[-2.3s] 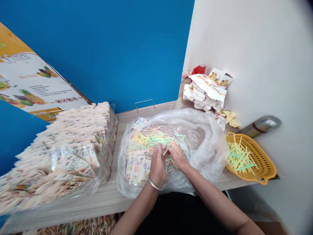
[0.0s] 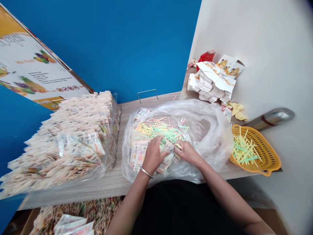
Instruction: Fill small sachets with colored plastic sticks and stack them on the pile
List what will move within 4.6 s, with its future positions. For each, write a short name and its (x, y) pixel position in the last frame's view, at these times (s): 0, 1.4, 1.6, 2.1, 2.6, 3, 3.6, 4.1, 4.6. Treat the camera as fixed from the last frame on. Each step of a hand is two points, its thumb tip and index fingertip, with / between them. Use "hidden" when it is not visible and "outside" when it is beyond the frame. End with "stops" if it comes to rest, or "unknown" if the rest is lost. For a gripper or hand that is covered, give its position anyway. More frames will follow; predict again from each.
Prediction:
small printed sachet: (167, 154) (167, 152) (145, 152) (144, 154) hidden hidden hidden hidden hidden
bunch of colored plastic sticks: hidden hidden hidden hidden hidden hidden (178, 134) (172, 138) (180, 132)
left hand: (169, 152)/(167, 139) (166, 145)/(169, 149) (148, 150)/(150, 148) (155, 160)/(158, 156) (153, 158)/(156, 155) (155, 158)/(157, 154) (155, 159)/(157, 153) (170, 135)/(172, 131) (158, 128)/(164, 124)
right hand: (176, 149)/(176, 151) (178, 134)/(171, 134) (177, 144)/(176, 142) (168, 153)/(164, 151) (173, 141)/(172, 138) (179, 143)/(176, 134) (179, 138)/(175, 132) (169, 140)/(166, 139) (175, 131)/(174, 137)

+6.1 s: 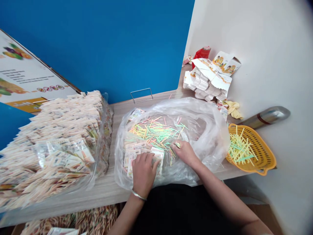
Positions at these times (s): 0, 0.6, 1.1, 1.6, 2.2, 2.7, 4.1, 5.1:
bunch of colored plastic sticks: (177, 145) (185, 135) (173, 149) (168, 153) (177, 146) (165, 151) hidden hidden
small printed sachet: hidden hidden (155, 164) (155, 164) (158, 159) (161, 159) (131, 167) hidden
left hand: (157, 160)/(155, 155) (155, 163)/(154, 156) (133, 159)/(130, 158) (148, 168)/(148, 167) (162, 159)/(157, 164) (166, 160)/(160, 163) (137, 166)/(137, 162) (163, 170)/(162, 171)
right hand: (174, 143)/(173, 147) (182, 134)/(181, 135) (164, 151)/(165, 151) (163, 153)/(163, 156) (169, 144)/(167, 150) (164, 139)/(155, 146) (165, 152)/(165, 155) (168, 146)/(172, 148)

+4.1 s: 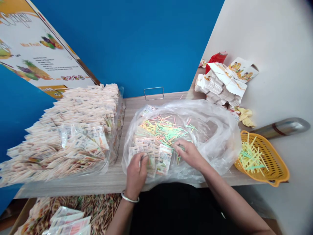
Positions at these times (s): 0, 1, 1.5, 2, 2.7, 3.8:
bunch of colored plastic sticks: hidden hidden (169, 136) (167, 133) (155, 125) (167, 134)
left hand: (148, 158)/(147, 155) (171, 166)/(169, 167) (166, 166)/(166, 166) (157, 144)/(157, 136) (152, 147)/(154, 142) (157, 128)/(165, 127)
right hand: (176, 149)/(175, 151) (178, 143)/(181, 146) (169, 139)/(168, 138) (165, 130)/(165, 135) (156, 129)/(153, 128) (160, 132)/(160, 137)

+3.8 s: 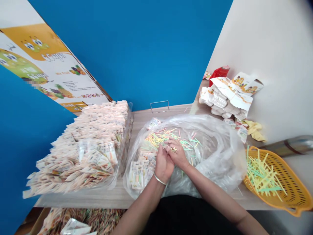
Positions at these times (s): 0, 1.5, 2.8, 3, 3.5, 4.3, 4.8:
bunch of colored plastic sticks: (173, 149) (180, 155) (183, 160) (185, 156) (177, 161) (174, 163) (174, 163)
left hand: (162, 143)/(170, 142) (164, 148)/(174, 148) (172, 170)/(169, 178) (174, 169)/(166, 177) (175, 168)/(168, 174) stops
right hand: (166, 147)/(166, 152) (174, 150)/(174, 157) (176, 159)/(174, 164) (184, 145)/(175, 151) (180, 147)/(171, 154) (171, 152)/(167, 161) (171, 153)/(164, 157)

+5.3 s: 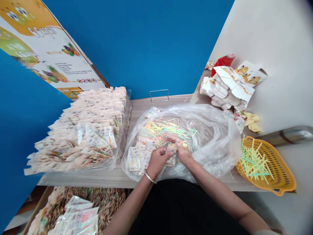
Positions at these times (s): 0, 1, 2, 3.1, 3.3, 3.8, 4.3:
small printed sachet: (171, 156) (166, 152) (141, 150) hidden hidden hidden hidden
left hand: (174, 152)/(168, 158) (162, 146)/(164, 147) (143, 151)/(142, 142) (143, 146)/(144, 142) (145, 146)/(142, 137) (148, 150)/(146, 142) (167, 126)/(170, 127)
right hand: (176, 139)/(166, 137) (171, 147)/(170, 150) (145, 147)/(143, 151) (168, 133)/(166, 133) (162, 137)/(162, 135) (165, 131)/(162, 129) (165, 136)/(166, 138)

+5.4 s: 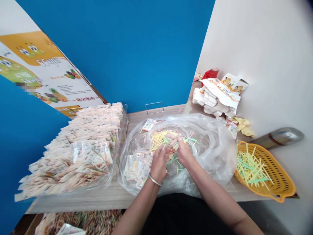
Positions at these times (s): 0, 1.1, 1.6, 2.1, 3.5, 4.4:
bunch of colored plastic sticks: (175, 144) (171, 165) (173, 169) (178, 163) (168, 166) hidden
small printed sachet: hidden (158, 178) (161, 173) (167, 171) (165, 171) (132, 164)
left hand: (165, 146)/(167, 146) (155, 175)/(151, 169) (156, 171)/(155, 163) (164, 170)/(161, 177) (168, 173)/(163, 175) (131, 165)/(132, 161)
right hand: (178, 137)/(167, 141) (164, 167)/(166, 166) (169, 169)/(168, 170) (172, 160)/(169, 164) (169, 151)/(159, 160) (167, 159)/(165, 154)

